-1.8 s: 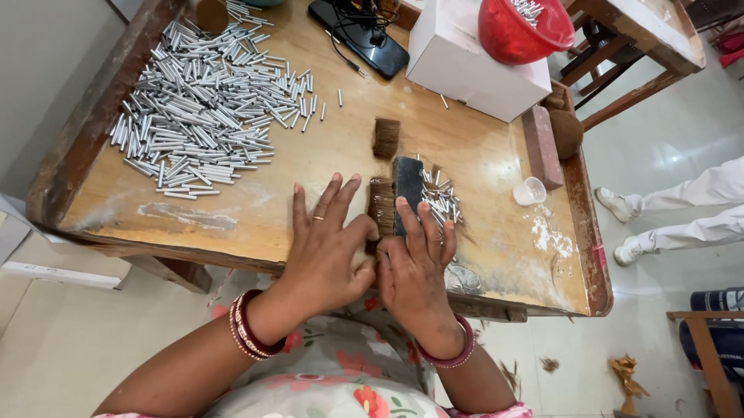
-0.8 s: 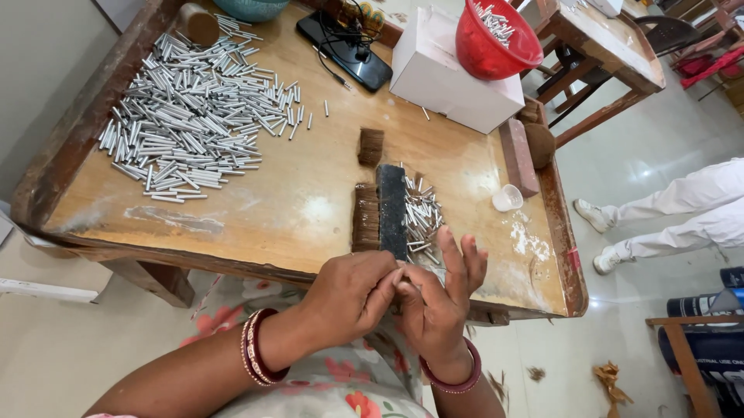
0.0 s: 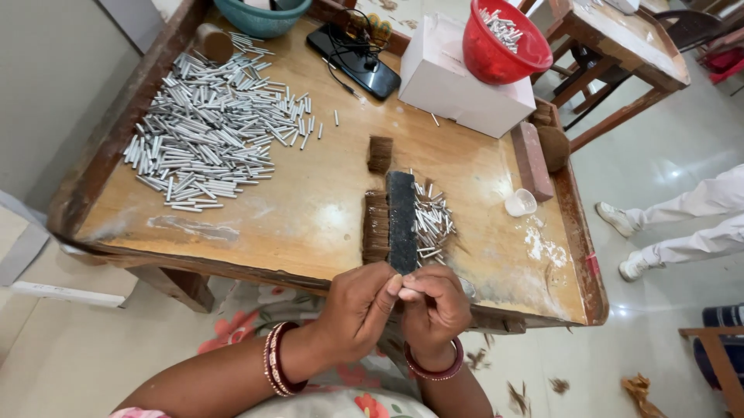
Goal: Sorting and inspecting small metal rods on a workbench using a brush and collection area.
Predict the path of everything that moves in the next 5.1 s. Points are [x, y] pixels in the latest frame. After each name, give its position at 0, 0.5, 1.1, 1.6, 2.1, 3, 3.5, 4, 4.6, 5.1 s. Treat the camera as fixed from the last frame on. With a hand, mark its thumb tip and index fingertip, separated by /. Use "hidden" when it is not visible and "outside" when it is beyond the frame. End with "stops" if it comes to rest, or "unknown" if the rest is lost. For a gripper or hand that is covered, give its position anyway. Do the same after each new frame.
small silver metal tube: hidden hidden [414, 241] [427, 283] [421, 290] [423, 301] [418, 292] hidden hidden hidden
left hand: [400, 284]/[395, 293] [260, 136]/[261, 138] [399, 244]/[406, 237] [412, 272]/[416, 275] [406, 284]/[415, 280] [415, 298]/[421, 300] [409, 288]/[412, 282] [390, 288]/[398, 219] [338, 227]/[322, 194] [369, 275]/[367, 257]
right hand: [405, 282]/[412, 280] [434, 276]/[436, 276] [439, 287]/[435, 282] [440, 296]/[441, 287] [410, 308]/[439, 286] [424, 301]/[434, 299] [419, 290]/[427, 295] [405, 275]/[413, 258] [383, 266]/[385, 258] [381, 266]/[383, 260]

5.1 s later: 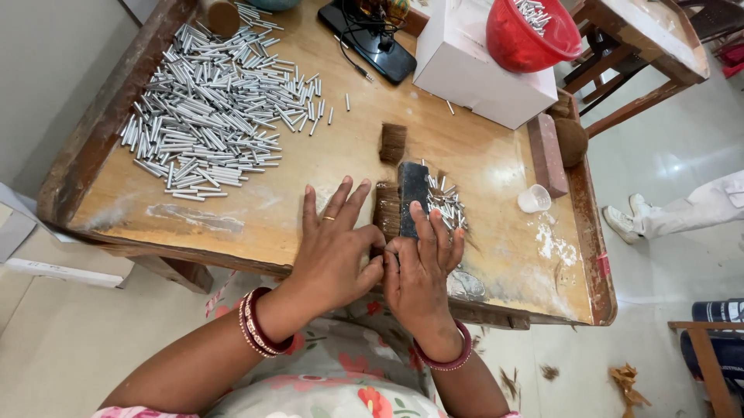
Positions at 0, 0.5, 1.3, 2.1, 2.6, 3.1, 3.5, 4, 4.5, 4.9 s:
small silver metal tube: hidden hidden hidden hidden [430, 251] [441, 274] [439, 282] [441, 288] [437, 291] [433, 290]
left hand: [379, 262]/[376, 243] [400, 267]/[394, 249] [420, 280]/[408, 285] [259, 101]/[258, 107] [421, 247]/[423, 241] [427, 263]/[428, 265] [426, 276]/[432, 271] [426, 282]/[429, 279] [425, 284]/[432, 282] [426, 289]/[426, 295]
right hand: [390, 253]/[393, 247] [423, 270]/[427, 266] [421, 303]/[430, 270] [467, 274]/[467, 270] [458, 284]/[454, 276] [456, 290]/[458, 280] [434, 288]/[454, 281] [441, 293]/[457, 289] [435, 291]/[450, 291] [431, 289]/[444, 292]

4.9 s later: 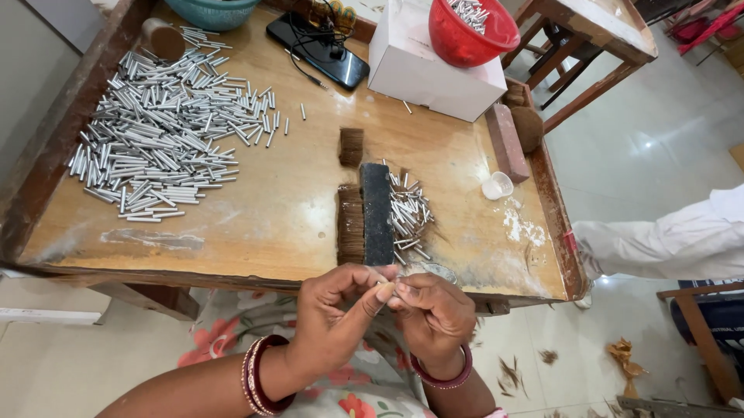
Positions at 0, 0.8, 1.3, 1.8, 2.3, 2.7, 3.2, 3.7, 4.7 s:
left hand: [384, 291]/[387, 296] [350, 244]/[330, 190] [343, 272]/[339, 258] [377, 279]/[369, 274] [359, 260]/[355, 269] [376, 276]/[364, 286] [260, 143]/[263, 138] [244, 138]/[245, 132] [377, 265]/[381, 269]
right hand: [392, 290]/[403, 292] [363, 270]/[367, 260] [354, 263]/[358, 255] [392, 281]/[400, 275] [411, 279]/[411, 276] [379, 288]/[385, 266] [414, 267]/[414, 263] [413, 262]/[416, 260] [402, 285]/[413, 283]

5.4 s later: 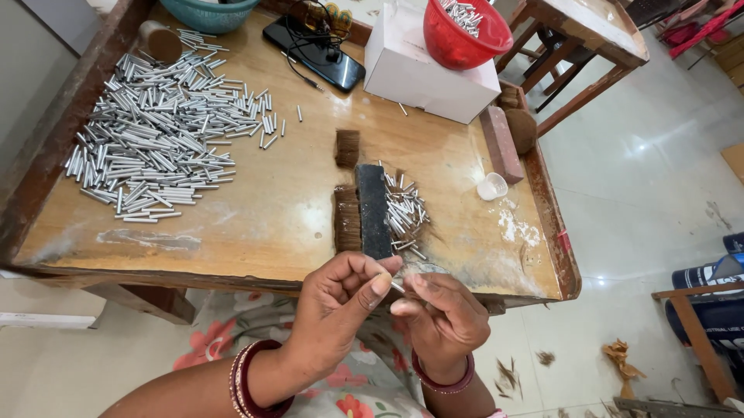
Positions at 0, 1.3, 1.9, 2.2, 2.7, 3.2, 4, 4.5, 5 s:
small silver metal tube: hidden hidden hidden hidden hidden hidden hidden [394, 242] [393, 272]
left hand: [382, 282]/[385, 279] [352, 284]/[354, 216] [313, 245]/[297, 209] [341, 274]/[337, 253] [353, 277]/[344, 255] [380, 283]/[370, 289] [235, 132]/[235, 131] [381, 245]/[386, 237] [378, 262]/[382, 266]
right hand: [395, 300]/[418, 281] [385, 267]/[392, 247] [355, 270]/[356, 261] [354, 265]/[357, 259] [387, 275]/[392, 268] [383, 292]/[390, 280] [416, 266]/[418, 265] [415, 278]/[412, 275] [408, 284]/[409, 276]

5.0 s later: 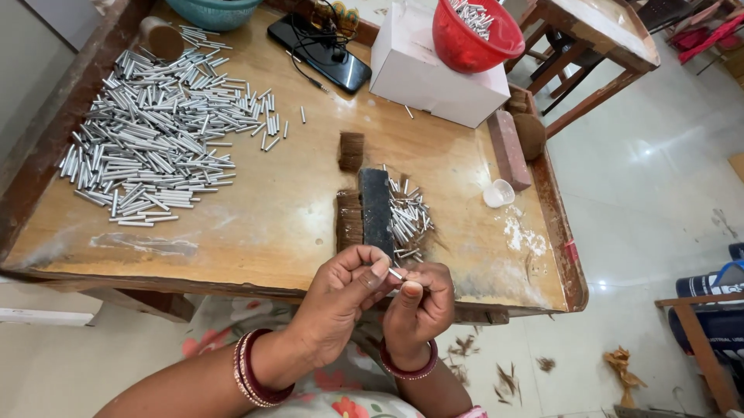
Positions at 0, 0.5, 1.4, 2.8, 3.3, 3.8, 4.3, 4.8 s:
small silver metal tube: [395, 274] [396, 291] [401, 300] hidden hidden hidden hidden hidden
left hand: [381, 264]/[384, 268] [384, 287]/[388, 283] [389, 297]/[395, 300] [319, 225]/[310, 198] [321, 217]/[315, 197] [323, 241]/[320, 202] [379, 274]/[358, 194] [337, 251]/[345, 201]
right hand: [410, 287]/[412, 278] [395, 295]/[409, 290] [407, 297]/[411, 299] [509, 243]/[514, 233] [472, 232]/[474, 228] [361, 233]/[362, 231] [381, 273]/[382, 249] [358, 288]/[360, 253]

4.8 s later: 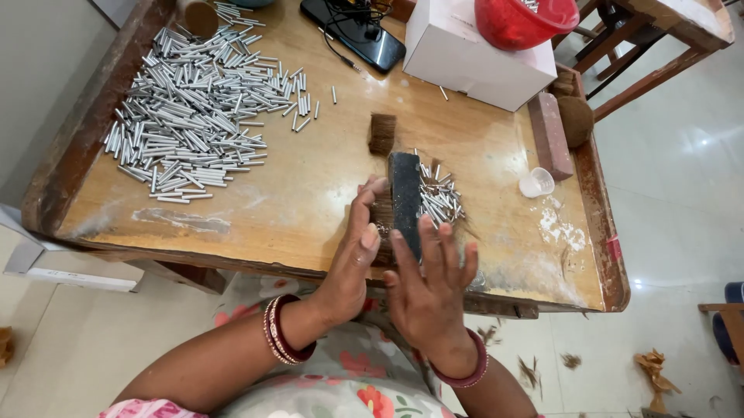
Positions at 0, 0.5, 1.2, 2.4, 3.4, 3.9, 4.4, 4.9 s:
small silver metal tube: hidden hidden hidden hidden [435, 271] [435, 279] [436, 294] [432, 291]
left hand: [370, 233]/[380, 182] [359, 235]/[344, 185] [371, 260]/[366, 250] [301, 115]/[301, 106] [420, 261]/[423, 261] [420, 279]/[423, 273] [420, 289]/[423, 284] [418, 291]/[425, 289]
right hand: [388, 272]/[392, 236] [385, 250]/[384, 246] [403, 249]/[407, 243] [457, 269]/[457, 264] [452, 288]/[455, 276] [431, 294]/[449, 285] [446, 291]/[451, 290] [436, 288]/[440, 290]

